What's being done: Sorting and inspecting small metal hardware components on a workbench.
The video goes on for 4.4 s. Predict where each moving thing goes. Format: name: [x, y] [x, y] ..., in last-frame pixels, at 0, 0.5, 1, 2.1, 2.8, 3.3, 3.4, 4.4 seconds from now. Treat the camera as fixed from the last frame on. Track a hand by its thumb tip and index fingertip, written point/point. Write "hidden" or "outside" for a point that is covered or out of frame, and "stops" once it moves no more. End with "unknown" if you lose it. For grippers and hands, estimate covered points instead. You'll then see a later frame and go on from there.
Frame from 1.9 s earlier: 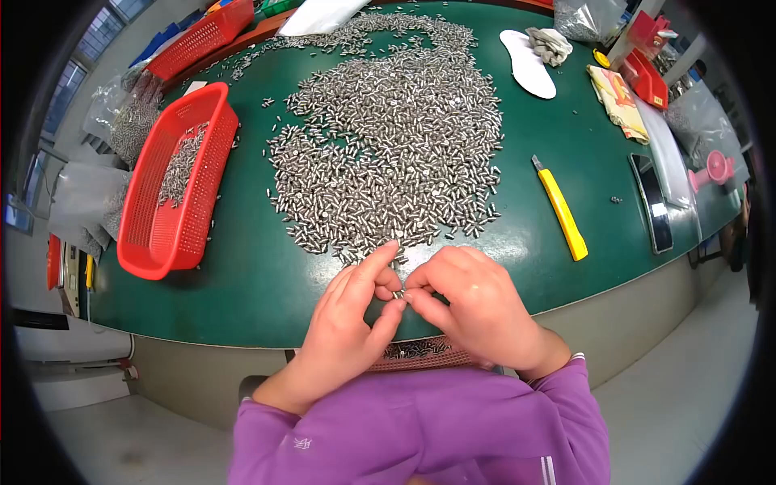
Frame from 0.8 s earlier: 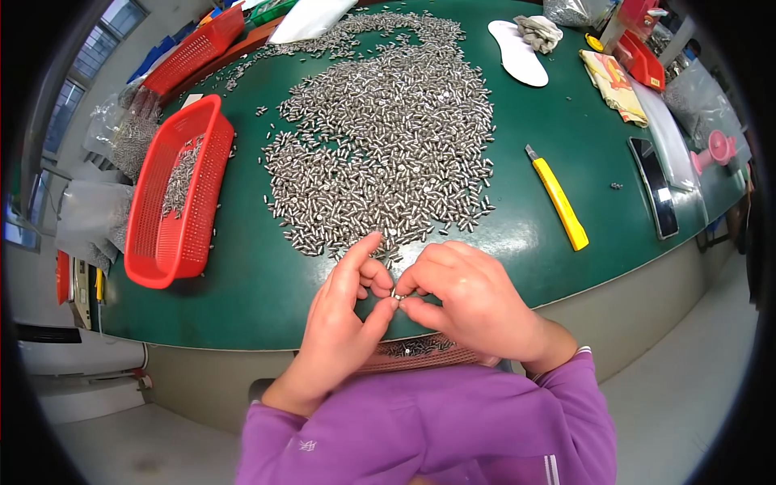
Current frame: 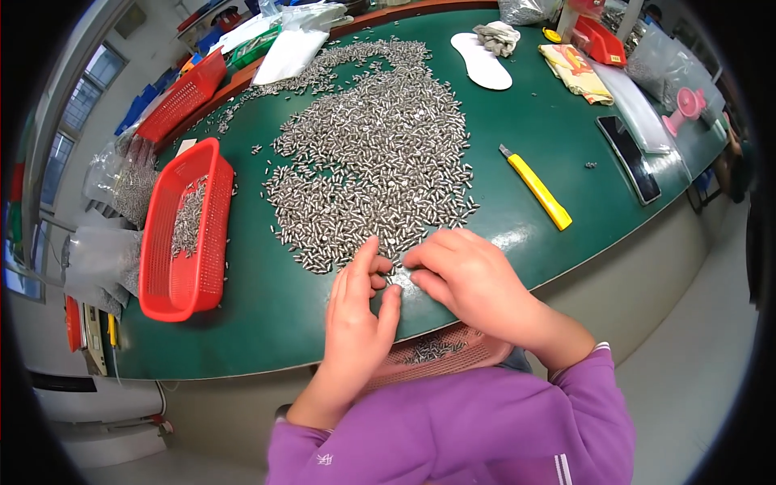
left hand: [392, 289]/[373, 235] [384, 296]/[368, 245] [393, 299]/[382, 251] [385, 298]/[366, 242] [380, 295]/[364, 245] [377, 293]/[360, 243] [378, 292]/[360, 242] [382, 300]/[360, 251]
right hand: [419, 277]/[414, 264] [418, 294]/[413, 283] [415, 292]/[418, 284] [403, 298]/[404, 286] [405, 274]/[398, 261] [408, 295]/[405, 284] [408, 295]/[407, 283] [401, 303]/[406, 293]

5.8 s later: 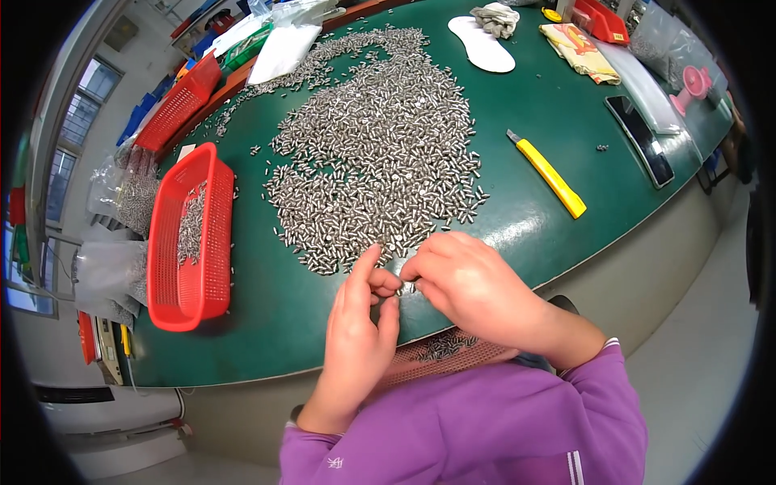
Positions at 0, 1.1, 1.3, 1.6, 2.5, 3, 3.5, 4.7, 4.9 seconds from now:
small silver metal pin: hidden [396, 290] [392, 292] [392, 292] [422, 356] hidden hidden hidden hidden
bunch of small silver metal pins: hidden hidden hidden hidden hidden [379, 246] [399, 277] stops
left hand: [394, 297]/[378, 246] [391, 294]/[385, 278] [387, 295]/[374, 257] [384, 295]/[367, 248] [413, 358]/[408, 306] [371, 273]/[327, 231] [409, 286]/[390, 244] [397, 309]/[394, 286] [403, 314]/[401, 289]
right hand: [419, 287]/[416, 276] [407, 292]/[409, 283] [405, 294]/[411, 284] [402, 293]/[408, 285] [438, 356]/[429, 345] [417, 253]/[406, 199] [423, 274]/[405, 245] [429, 301]/[435, 293] [427, 308]/[435, 299]

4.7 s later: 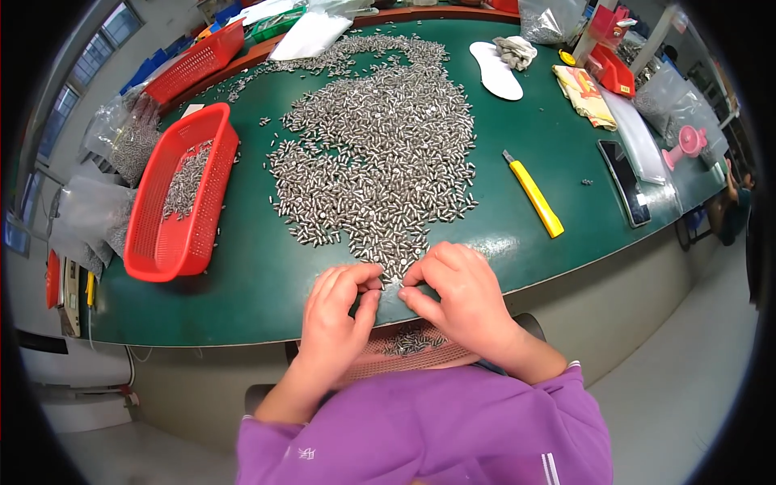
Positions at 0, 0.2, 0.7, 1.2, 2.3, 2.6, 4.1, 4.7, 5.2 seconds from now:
small silver metal pin: hidden hidden hidden hidden hidden hidden hidden [394, 291] [396, 308]
left hand: [375, 295]/[378, 270] [381, 300]/[384, 275] [380, 300]/[382, 262] [381, 301]/[379, 264] [384, 299]/[370, 267] [382, 305]/[381, 276] [382, 290]/[376, 281] [387, 292]/[384, 286] [385, 308]/[389, 300]
right hand: [408, 291]/[415, 284] [405, 298]/[415, 290] [406, 299]/[406, 289] [402, 296]/[410, 290] [397, 300]/[400, 290] [398, 310]/[398, 298] [403, 289]/[407, 278] [397, 299]/[396, 268] [399, 315]/[395, 279]

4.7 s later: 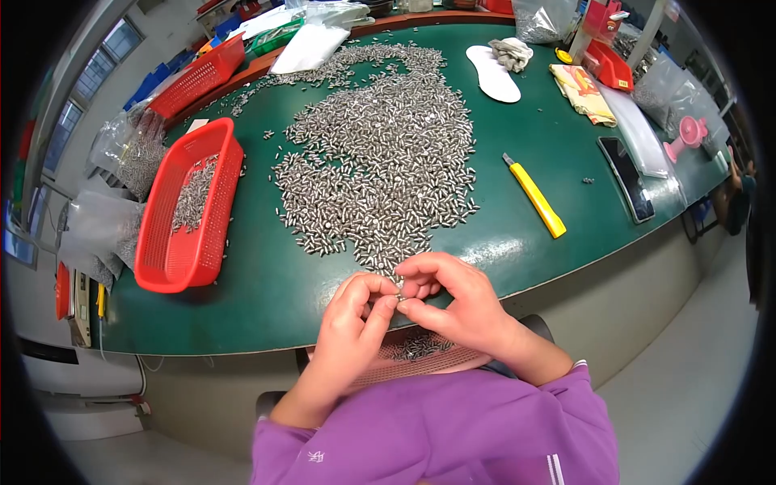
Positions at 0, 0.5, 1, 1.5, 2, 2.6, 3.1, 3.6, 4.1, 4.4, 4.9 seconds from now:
small silver metal pin: [399, 296] [401, 313] hidden hidden hidden hidden hidden hidden hidden hidden hidden
small silver metal pin: hidden hidden hidden hidden [389, 292] [383, 292] [390, 307] hidden hidden hidden hidden
small silver metal pin: hidden hidden hidden hidden [411, 286] [395, 293] [407, 300] hidden hidden hidden hidden
small silver metal pin: hidden hidden hidden hidden hidden hidden hidden hidden [406, 285] [404, 285] [403, 302]
left hand: [392, 297]/[389, 291] [390, 313]/[394, 305] [384, 292]/[383, 279] [388, 298]/[384, 290] [385, 296]/[380, 288] [378, 294]/[377, 285] [381, 309]/[382, 300] [387, 305]/[389, 294] [397, 291]/[392, 285] [395, 295]/[394, 288] [394, 305]/[386, 281]
right hand: [402, 304]/[400, 274] [403, 320]/[398, 284] [416, 288]/[414, 277] [409, 289]/[414, 283] [417, 290]/[421, 282] [404, 294]/[405, 284] [410, 297]/[396, 297] [426, 287]/[424, 277] [418, 288]/[419, 277] [413, 287]/[414, 277] [405, 296]/[400, 292]

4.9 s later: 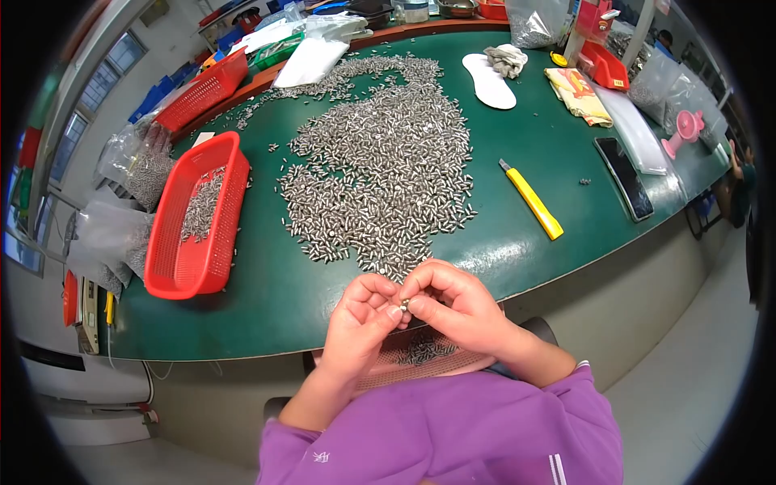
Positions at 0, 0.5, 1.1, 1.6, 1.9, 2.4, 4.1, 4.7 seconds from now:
small silver metal pin: [404, 306] [408, 324] hidden hidden hidden hidden hidden hidden
left hand: [395, 309]/[387, 286] [400, 324]/[395, 303] [392, 290]/[386, 284] [391, 297]/[386, 294] [392, 298]/[386, 295] [391, 299]/[386, 296] [391, 284]/[387, 277] [395, 292]/[390, 289]
right hand: [405, 300]/[401, 297] [412, 323]/[406, 319] [406, 291]/[409, 282] [414, 292]/[415, 284] [411, 295]/[410, 289] [409, 296]/[409, 285] [413, 284]/[412, 274] [415, 293]/[412, 281]

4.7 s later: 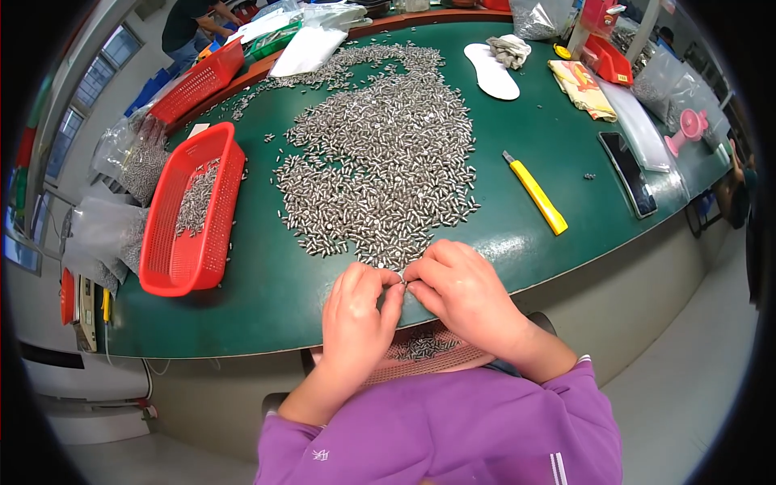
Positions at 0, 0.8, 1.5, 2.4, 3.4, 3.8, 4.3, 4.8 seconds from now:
left hand: [395, 286]/[391, 284] [389, 296]/[393, 288] [385, 297]/[382, 287] [392, 284]/[389, 278] [384, 318]/[385, 308] [382, 278]/[375, 274] [386, 276]/[381, 270] [402, 303]/[403, 294]
right hand: [416, 288]/[413, 276] [405, 293]/[404, 284] [413, 285]/[408, 274] [412, 279]/[412, 270] [428, 299]/[422, 291] [416, 270]/[417, 263] [418, 276]/[421, 270] [413, 295]/[403, 291]

